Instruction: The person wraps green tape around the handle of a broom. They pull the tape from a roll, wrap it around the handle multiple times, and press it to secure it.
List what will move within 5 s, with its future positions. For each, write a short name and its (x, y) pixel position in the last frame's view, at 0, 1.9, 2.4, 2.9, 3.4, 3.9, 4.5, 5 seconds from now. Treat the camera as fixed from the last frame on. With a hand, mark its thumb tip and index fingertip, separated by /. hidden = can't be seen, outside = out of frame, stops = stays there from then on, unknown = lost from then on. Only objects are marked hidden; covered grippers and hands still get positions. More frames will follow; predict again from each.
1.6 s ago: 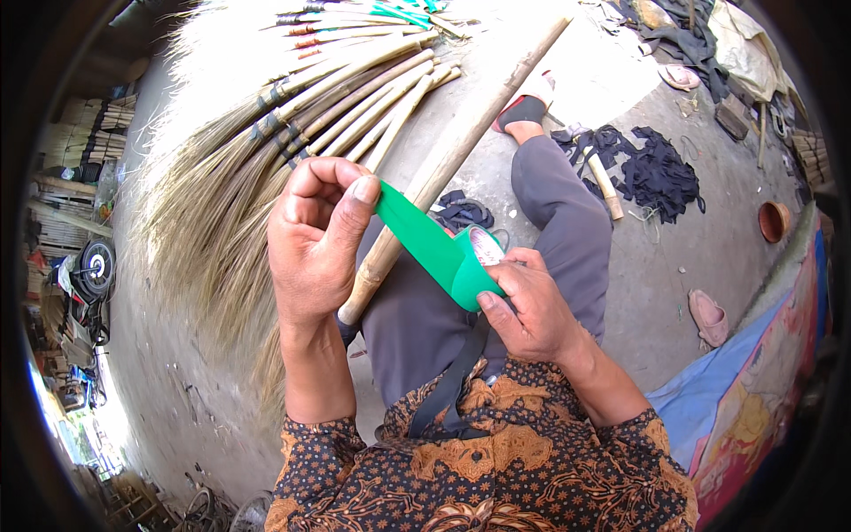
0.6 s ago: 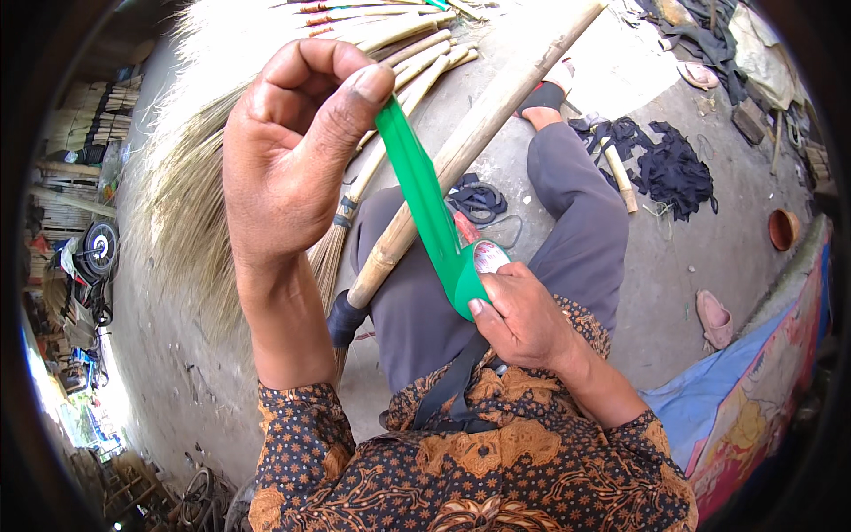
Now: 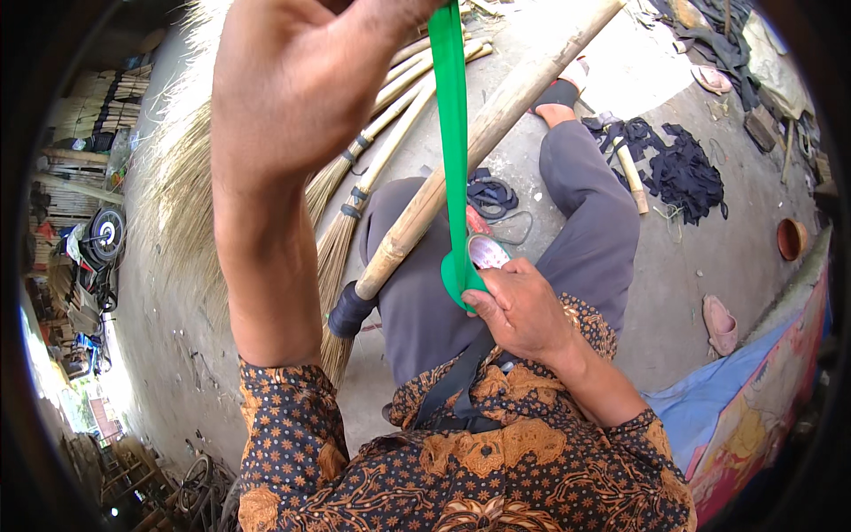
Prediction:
roll of green tape: (476, 270) (480, 283) (493, 284) (559, 263) (693, 290) (702, 306) (688, 301) (672, 291)
grass broom with wooden handle and dark binding: (407, 229) (407, 229) (407, 229) (407, 229) (407, 229) (407, 229) (402, 248) (392, 242)
right hand: (467, 303)/(467, 297) (471, 315)/(474, 304) (483, 310)/(492, 310) (558, 274)/(562, 269) (694, 305)/(696, 302) (702, 324)/(706, 318) (692, 315)/(694, 311) (680, 303)/(683, 300)

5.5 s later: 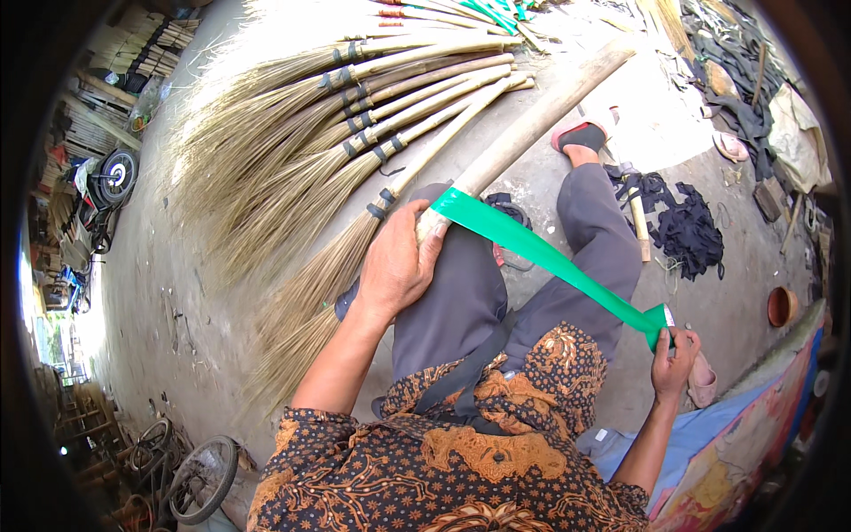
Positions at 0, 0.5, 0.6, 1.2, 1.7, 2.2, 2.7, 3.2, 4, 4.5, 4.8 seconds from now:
roll of green tape: (658, 323) (661, 318) (659, 318) (659, 319) (644, 314) (637, 301) (631, 278) (611, 254) (589, 229) (582, 216) (579, 215)
grass broom with wooden handle and dark binding: (432, 222) (449, 209) (450, 209) (476, 201) (471, 191) (474, 179) (468, 170) (450, 166) (456, 166) (462, 172) (463, 176)
left hand: (447, 237)/(420, 214) (471, 226)/(437, 197) (474, 224)/(442, 191) (488, 191)/(461, 210) (497, 198)/(459, 176) (495, 189)/(455, 171) (486, 185)/(444, 169) (470, 166)/(431, 161) (470, 175)/(426, 166) (474, 183)/(435, 178) (477, 187)/(438, 173)
right hand: (664, 333)/(667, 333) (667, 326)/(669, 325) (665, 326)/(668, 325) (664, 326)/(665, 328) (648, 318)/(650, 321) (643, 305)/(644, 310) (634, 281)/(636, 286) (613, 255)/(617, 261) (591, 225)/(595, 231) (583, 209)/(587, 216) (580, 207)/(583, 216)

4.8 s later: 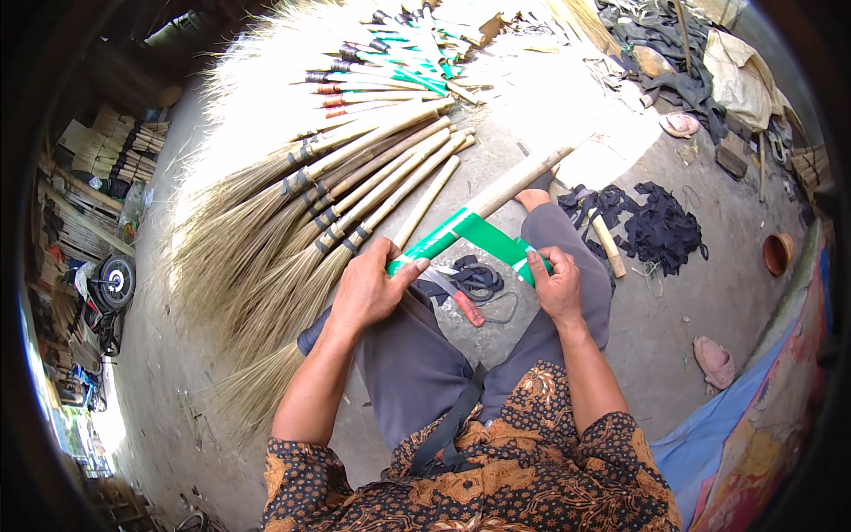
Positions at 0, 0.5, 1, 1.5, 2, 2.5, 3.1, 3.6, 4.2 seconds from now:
roll of green tape: (529, 261) (526, 255) (522, 255) (526, 259) (528, 261) (519, 271) (511, 276) (504, 282) (522, 276)
grass broom with wooden handle and dark binding: (408, 259) (415, 266) (431, 282) (438, 273) (445, 271) (444, 278) (429, 269) (422, 258) (420, 262)
left hand: (422, 267)/(389, 260) (431, 269)/(402, 273) (440, 274)/(433, 282) (463, 286)/(439, 259) (469, 279)/(453, 255) (469, 280)/(458, 254) (458, 268)/(442, 242) (449, 258)/(431, 235) (450, 255)/(429, 234)
right hand: (526, 254)/(534, 259) (519, 245)/(529, 251) (517, 243)/(527, 247) (527, 253)/(534, 257) (513, 264)/(531, 255) (503, 282)/(513, 278) (501, 297)/(509, 299) (490, 302)/(501, 306) (508, 286)/(522, 296)

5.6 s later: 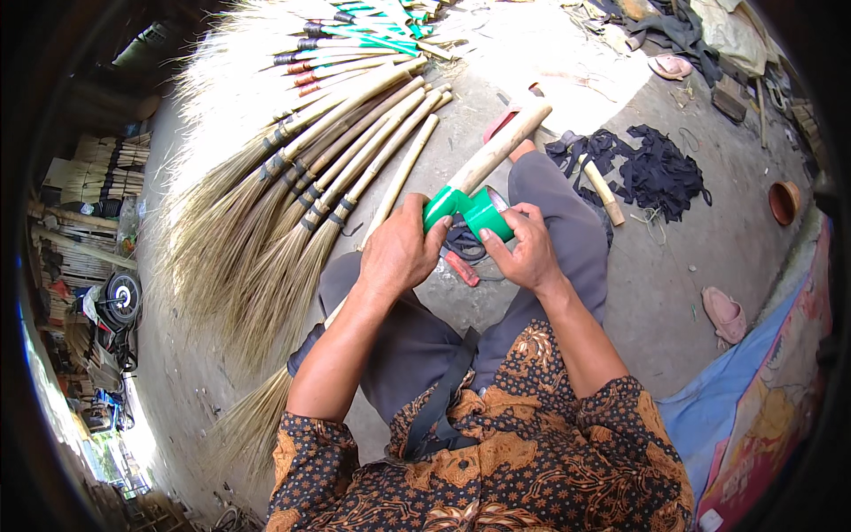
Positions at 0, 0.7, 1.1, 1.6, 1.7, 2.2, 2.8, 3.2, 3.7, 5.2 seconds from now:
roll of green tape: (488, 214) (490, 217) (491, 218) (485, 224) (487, 226) (480, 235) (477, 248) (477, 252) (478, 256) (523, 247)
grass broom with wooden handle and dark binding: (411, 234) (412, 232) (412, 234) (410, 229) (411, 232) (404, 233) (379, 225) (370, 224) (360, 219) (333, 225)
left hand: (450, 220)/(423, 203) (458, 215)/(428, 200) (461, 216)/(430, 212) (458, 210)/(429, 215) (459, 212)/(431, 215) (450, 207)/(422, 212) (429, 191)/(403, 195) (420, 189)/(394, 194) (405, 181)/(381, 187) (366, 176)/(350, 184)
right hand: (481, 235)/(490, 231) (483, 238)/(492, 233) (479, 239)/(490, 236) (476, 251)/(487, 249) (476, 250)/(484, 252) (466, 263)/(477, 263) (465, 273)/(477, 276) (465, 279)/(476, 277) (469, 280)/(478, 280) (505, 264)/(524, 261)

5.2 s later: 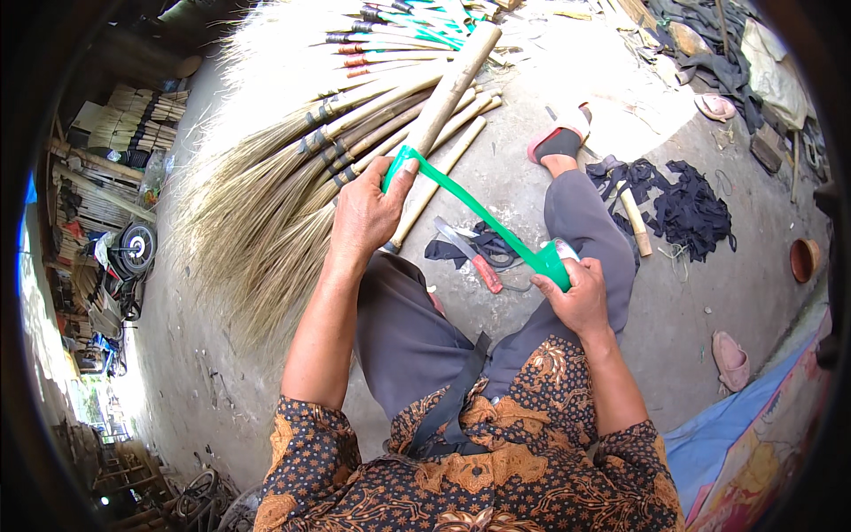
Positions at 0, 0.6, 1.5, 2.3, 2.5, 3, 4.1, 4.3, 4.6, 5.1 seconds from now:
roll of green tape: (556, 263) (560, 247) (539, 248) (529, 263) (528, 256) (516, 249) (495, 242) (495, 241) (498, 251) (548, 245)
grass broom with wooden handle and dark binding: (374, 210) (383, 217) (397, 224) (380, 209) (383, 210) (384, 208) (422, 249) (426, 247) (440, 257) (440, 246)
left hand: (416, 167)/(396, 172) (417, 182)/(394, 188) (442, 206)/(403, 206) (411, 188)/(384, 175) (415, 188)/(386, 172) (419, 185)/(389, 175) (450, 201)/(450, 234) (462, 207)/(456, 212) (481, 227)/(476, 204) (532, 241)/(514, 236)
right hand: (536, 276)/(554, 277) (542, 255)/(559, 257) (524, 237)/(530, 254) (536, 225)/(533, 228) (533, 213)/(532, 220) (517, 208)/(512, 220) (494, 200)/(487, 210) (493, 201)/(488, 214) (494, 207)/(490, 208) (565, 171)/(528, 163)

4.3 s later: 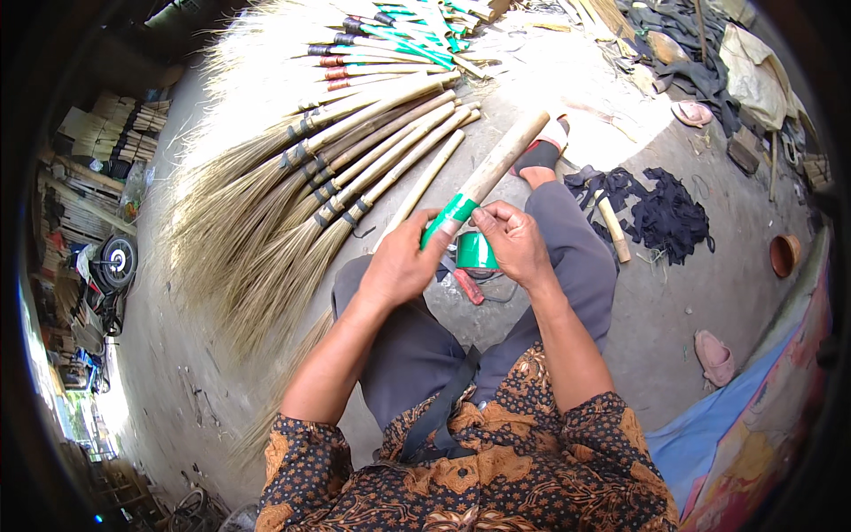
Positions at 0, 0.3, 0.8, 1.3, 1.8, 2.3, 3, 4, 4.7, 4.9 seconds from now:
roll of green tape: (477, 253) (481, 262) (531, 254) (532, 246) (574, 235) (574, 258) (563, 256) (532, 297) (524, 277) (522, 282)
grass broom with wooden handle and dark binding: (410, 259) (424, 269) (426, 258) (416, 270) (413, 260) (409, 274) (413, 278) (396, 272) stops
left hand: (446, 220)/(439, 225) (465, 239)/(460, 217) (515, 251)/(497, 247) (486, 241)/(470, 218) (500, 264)/(479, 253) (500, 251)/(503, 234) (477, 313)/(478, 293) (518, 341)/(500, 263) (503, 324)/(475, 249) (484, 299)/(479, 257)
right hand: (475, 214)/(470, 226) (476, 219)/(472, 221) (546, 184)/(510, 177) (529, 186)/(517, 180) (579, 169)/(566, 177) (578, 188)/(567, 203) (586, 188)/(568, 198) (596, 228)/(559, 250) (528, 331)/(550, 272) (527, 336)/(548, 292)

